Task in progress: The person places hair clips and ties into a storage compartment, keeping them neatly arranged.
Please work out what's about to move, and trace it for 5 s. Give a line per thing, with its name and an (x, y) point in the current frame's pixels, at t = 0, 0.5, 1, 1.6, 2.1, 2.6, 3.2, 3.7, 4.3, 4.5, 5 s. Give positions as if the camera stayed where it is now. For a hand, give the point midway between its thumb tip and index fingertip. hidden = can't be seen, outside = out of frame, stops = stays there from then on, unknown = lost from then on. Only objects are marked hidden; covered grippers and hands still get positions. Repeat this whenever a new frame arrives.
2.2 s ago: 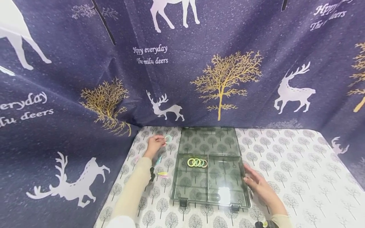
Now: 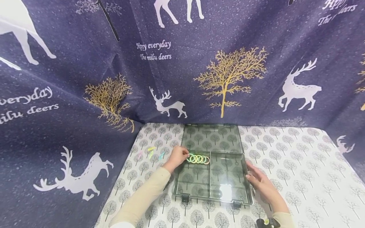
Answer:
blue hair clip: (161, 156) (161, 156) (161, 156) hidden hidden (162, 156) (162, 156) (167, 155) (187, 145) (196, 147) (216, 148)
left hand: (188, 155) (188, 155) (184, 152) (166, 149) (160, 154) (161, 157) (162, 158) (167, 153) (186, 146) (196, 148) (215, 147)

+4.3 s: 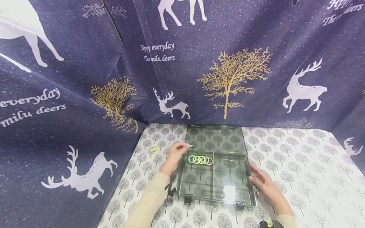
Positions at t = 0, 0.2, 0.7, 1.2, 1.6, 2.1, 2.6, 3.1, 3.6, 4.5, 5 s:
blue hair clip: (190, 146) (199, 147) (218, 149) (235, 154) (242, 163) (245, 166) stops
left hand: (189, 147) (199, 148) (218, 148) (236, 154) (243, 164) (244, 166) (244, 167) (243, 167) (243, 166) (216, 153) (177, 149)

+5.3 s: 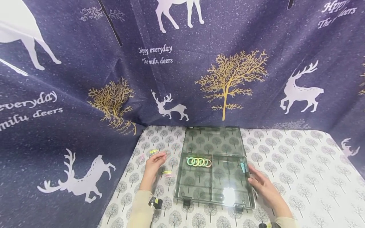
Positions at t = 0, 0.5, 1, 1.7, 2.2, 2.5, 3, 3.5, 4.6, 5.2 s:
yellow hair clip: (167, 172) (167, 172) (168, 172) (170, 163) (179, 153) (190, 151) (210, 151) (233, 158) (239, 167) (240, 167)
left hand: (165, 157) (164, 170) (166, 174) (168, 166) (178, 156) (189, 152) (210, 150) (233, 159) (237, 168) (238, 168)

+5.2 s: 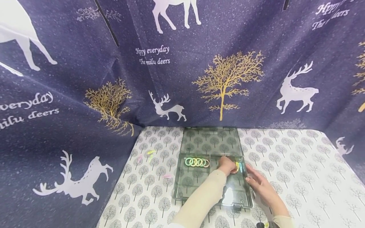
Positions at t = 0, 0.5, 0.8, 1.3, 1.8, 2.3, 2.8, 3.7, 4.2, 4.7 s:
pink hair clip: (169, 177) (169, 177) (169, 177) (169, 177) (169, 177) (169, 177) (169, 177) (168, 168) (191, 153) (219, 151)
left hand: (235, 168) (236, 169) (236, 167) (222, 156) (179, 154) (166, 168) (168, 174) (167, 169) (191, 152) (219, 151)

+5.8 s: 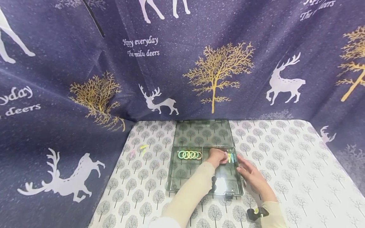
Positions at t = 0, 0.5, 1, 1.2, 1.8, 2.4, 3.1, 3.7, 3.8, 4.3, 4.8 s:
left hand: (228, 157) (226, 159) (225, 159) (225, 159) (226, 159) (224, 157) (194, 139) (151, 142) (148, 146) (143, 153) (142, 155)

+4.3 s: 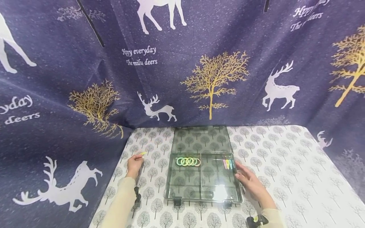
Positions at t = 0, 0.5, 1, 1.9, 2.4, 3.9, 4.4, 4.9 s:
pale green hair clip: (141, 159) (141, 159) (143, 158) (145, 155) (162, 149) (221, 155) (222, 162) (221, 163)
left hand: (141, 159) (140, 162) (140, 160) (144, 157) (161, 149) (222, 155) (221, 162) (221, 164)

